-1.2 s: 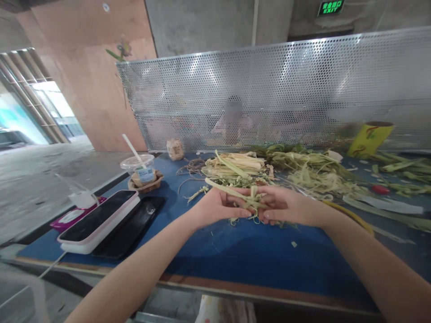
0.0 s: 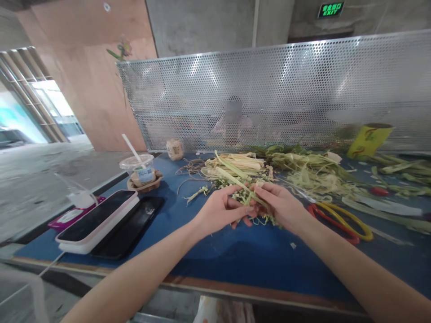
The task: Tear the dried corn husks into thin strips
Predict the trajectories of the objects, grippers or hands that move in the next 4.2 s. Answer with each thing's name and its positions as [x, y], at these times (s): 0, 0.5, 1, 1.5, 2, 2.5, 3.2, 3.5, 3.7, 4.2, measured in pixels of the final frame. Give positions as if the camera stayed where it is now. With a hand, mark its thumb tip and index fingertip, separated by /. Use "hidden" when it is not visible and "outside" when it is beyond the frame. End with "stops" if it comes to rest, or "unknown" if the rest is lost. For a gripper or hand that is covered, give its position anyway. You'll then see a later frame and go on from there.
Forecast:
pale green folded corn husk: [251, 196] [247, 198] [252, 198] [253, 196] [259, 191] [243, 200] [244, 190] stops
left hand: [256, 209]/[251, 188] [254, 204]/[250, 207] [255, 205]/[255, 203] [253, 201]/[247, 193] [253, 205]/[254, 186] [244, 191]/[241, 208] [241, 187]/[245, 198] [244, 191]/[247, 194] [245, 192]/[246, 199] [245, 196]/[248, 196]
right hand: [253, 188]/[250, 192] [253, 194]/[256, 202] [260, 187]/[268, 201] [250, 199]/[249, 192] [258, 186]/[260, 190] [244, 200]/[249, 208] [251, 195]/[254, 185] [255, 198]/[251, 185] [249, 209]/[239, 211] [252, 197]/[248, 199]

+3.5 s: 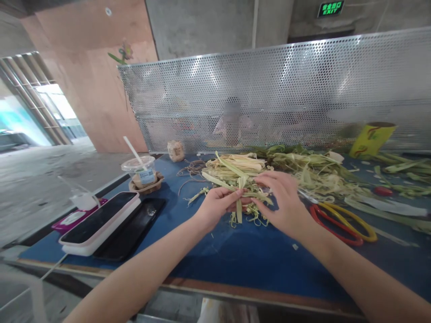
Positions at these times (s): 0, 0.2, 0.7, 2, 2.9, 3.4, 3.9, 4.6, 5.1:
pale green folded corn husk: [241, 191] [242, 194] [242, 191] [245, 194] [247, 200] [246, 197] [247, 192] stops
left hand: [245, 192]/[248, 196] [246, 193]/[248, 200] [246, 197]/[249, 197] [250, 204]/[249, 195] [249, 206]/[246, 206] [255, 208]/[255, 208] [250, 198]/[251, 211] [247, 197]/[241, 215] [246, 193]/[244, 210]
right hand: [256, 199]/[252, 186] [251, 210]/[240, 213] [253, 198]/[249, 201] [251, 198]/[256, 199] [258, 205]/[252, 208] [250, 200]/[258, 205] [250, 202]/[255, 199] [257, 197]/[256, 200] [252, 203]/[255, 199]

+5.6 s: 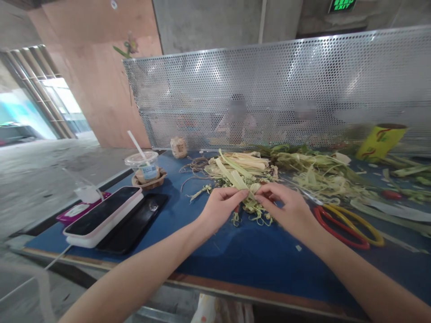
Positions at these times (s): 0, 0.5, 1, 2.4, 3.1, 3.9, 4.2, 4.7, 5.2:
pale green folded corn husk: [249, 191] [250, 193] [249, 192] [249, 191] [247, 190] [249, 193] [249, 198] [250, 200] [249, 193]
left hand: [248, 191]/[241, 210] [257, 201]/[258, 199] [252, 195]/[248, 206] [252, 197]/[253, 205] [253, 197]/[254, 206] [258, 204]/[255, 203] [260, 207]/[255, 211] [261, 217]/[253, 226] [256, 206]/[243, 199]
right hand: [257, 199]/[257, 201] [256, 202]/[263, 208] [256, 200]/[260, 203] [258, 197]/[258, 196] [262, 197]/[257, 197] [263, 199]/[258, 201] [263, 205]/[255, 206] [259, 210]/[255, 213] [257, 203]/[262, 199]

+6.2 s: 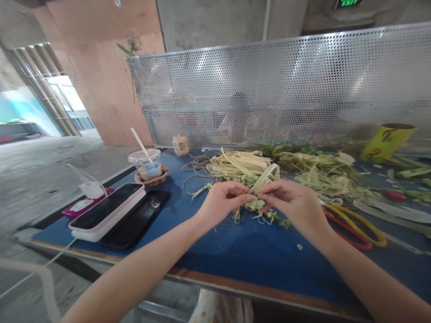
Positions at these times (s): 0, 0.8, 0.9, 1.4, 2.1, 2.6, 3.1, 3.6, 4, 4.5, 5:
pale green folded corn husk: [257, 189] [266, 190] [267, 190] [265, 196] [257, 202] [258, 200] [260, 199] [255, 198] [254, 196] stops
left hand: [255, 198]/[251, 195] [261, 204]/[259, 205] [261, 204]/[260, 207] [259, 205]/[259, 207] [254, 203]/[258, 203] [255, 204]/[256, 205] [256, 203]/[257, 203] [252, 202]/[253, 203] stops
right hand: [261, 196]/[262, 195] [257, 198]/[281, 186] [259, 197]/[284, 185] [270, 183]/[273, 175] [264, 209]/[252, 206] [261, 210]/[257, 212] [258, 206]/[268, 218] [260, 209]/[258, 218] [258, 212]/[249, 213] [256, 210]/[247, 208] [258, 212]/[250, 213]

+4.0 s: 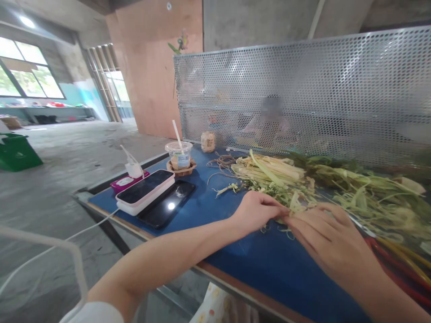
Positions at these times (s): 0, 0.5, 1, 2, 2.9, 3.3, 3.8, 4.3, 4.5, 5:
pale green folded corn husk: [292, 205] [289, 203] [288, 205] [282, 206] [280, 205] [278, 206] [278, 207] [286, 208] [288, 202] [292, 207]
left hand: [289, 212]/[289, 215] [285, 208]/[285, 211] [287, 210]/[285, 215] [282, 211]/[282, 217] [277, 212]/[279, 220] [274, 213]/[277, 223] [277, 209]/[278, 218] [283, 201]/[284, 207] [287, 200]/[288, 203] [291, 205]/[292, 206]
right hand: [299, 224]/[286, 223] [295, 222]/[283, 217] [298, 225]/[286, 224] [295, 230]/[278, 222] [290, 230]/[278, 227] [286, 222]/[282, 231] [286, 227]/[277, 227] [302, 214]/[298, 208] [304, 211]/[305, 209] [307, 213]/[303, 218]

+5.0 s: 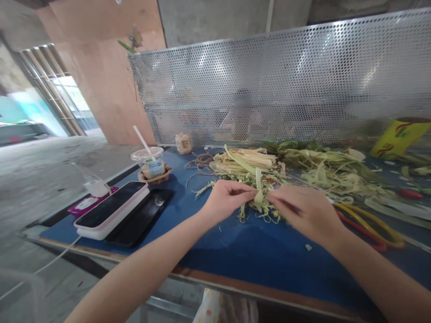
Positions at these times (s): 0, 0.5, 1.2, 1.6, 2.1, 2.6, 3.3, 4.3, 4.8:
pale green folded corn husk: [260, 195] [255, 190] [259, 191] [257, 186] [253, 184] [264, 188] [264, 195] [265, 203] [263, 202]
left hand: [257, 194]/[260, 194] [252, 185]/[254, 186] [254, 187]/[257, 190] [248, 180]/[252, 183] [245, 178]/[247, 181] [255, 189]/[258, 192] [251, 193]/[259, 191] [256, 199]/[264, 197] [257, 191]/[259, 195]
right hand: [272, 198]/[270, 203] [261, 202]/[263, 208] [269, 192]/[272, 210] [277, 186]/[277, 204] [271, 198]/[272, 208] [269, 189]/[265, 189] [274, 190]/[281, 204] [262, 207]/[261, 199] [272, 201]/[267, 202]

